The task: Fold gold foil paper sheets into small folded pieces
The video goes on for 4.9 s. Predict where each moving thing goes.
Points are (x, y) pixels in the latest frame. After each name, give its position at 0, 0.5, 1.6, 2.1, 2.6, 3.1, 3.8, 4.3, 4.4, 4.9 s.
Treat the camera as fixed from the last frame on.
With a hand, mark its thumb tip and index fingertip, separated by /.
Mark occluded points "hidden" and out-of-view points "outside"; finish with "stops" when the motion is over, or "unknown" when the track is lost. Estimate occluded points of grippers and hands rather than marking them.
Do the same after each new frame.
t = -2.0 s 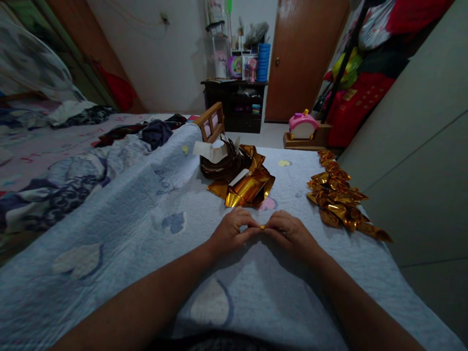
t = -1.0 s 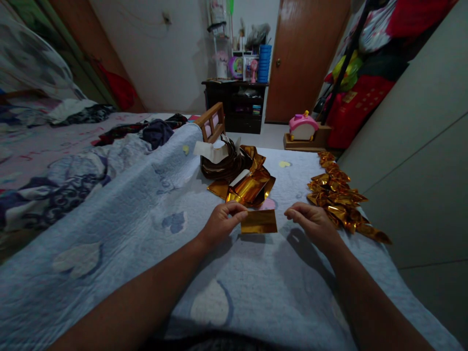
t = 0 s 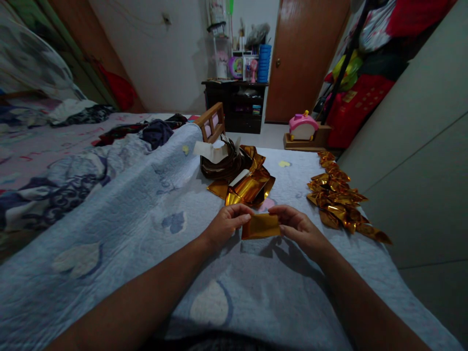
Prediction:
left hand: (254, 217)/(254, 216) (257, 220)/(257, 220) (256, 221)/(258, 218) (255, 222)/(257, 219) (247, 219)/(258, 215) (264, 227)/(269, 224) (256, 214)/(250, 217) (256, 213)/(250, 216) (256, 214)/(250, 217) (251, 224)/(251, 209)
right hand: (275, 230)/(269, 213) (273, 224)/(273, 218) (274, 222)/(276, 221) (275, 221)/(273, 219) (280, 221)/(271, 221) (273, 223)/(264, 207) (271, 221)/(270, 205) (270, 218)/(265, 214) (269, 220)/(265, 216) (270, 224)/(274, 207)

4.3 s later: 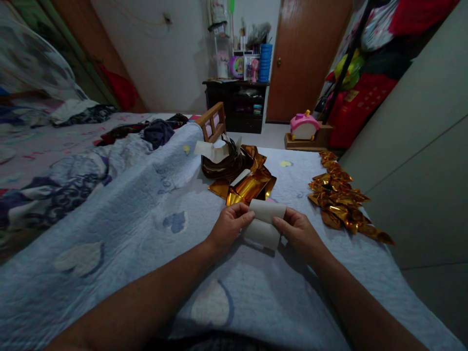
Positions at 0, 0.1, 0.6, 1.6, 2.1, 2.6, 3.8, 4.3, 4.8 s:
left hand: (257, 214)/(251, 216) (257, 215)/(251, 217) (252, 224)/(252, 209) (255, 224)/(259, 226) (251, 216)/(254, 216) (253, 218)/(255, 215) (259, 223)/(259, 213) (256, 219)/(263, 218) (261, 224)/(262, 211)
right hand: (271, 218)/(266, 214) (270, 220)/(267, 216) (271, 225)/(275, 207) (270, 230)/(265, 232) (282, 218)/(272, 209) (273, 234)/(263, 225) (266, 237)/(264, 231) (270, 223)/(272, 223) (268, 221)/(277, 212)

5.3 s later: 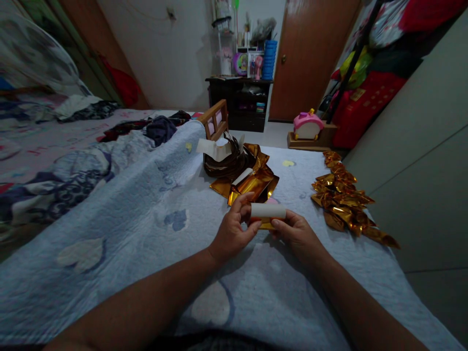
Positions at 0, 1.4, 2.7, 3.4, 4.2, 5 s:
left hand: (263, 223)/(255, 197) (258, 213)/(256, 219) (265, 215)/(263, 218) (265, 216)/(264, 216) (263, 218)/(257, 218) (262, 220)/(257, 217)
right hand: (271, 221)/(266, 214) (271, 222)/(267, 212) (269, 228)/(267, 213) (271, 227)/(267, 212) (275, 216)/(274, 223) (275, 216)/(276, 219)

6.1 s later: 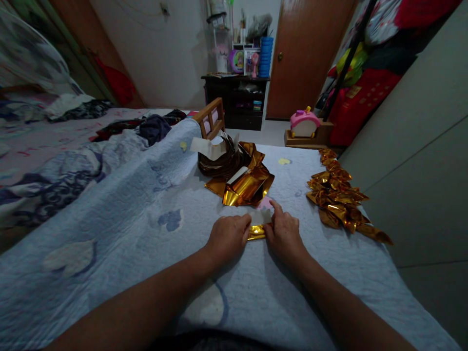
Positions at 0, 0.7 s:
left hand: (249, 228)/(248, 229) (254, 249)/(260, 243)
right hand: (269, 224)/(269, 203) (261, 227)/(259, 230)

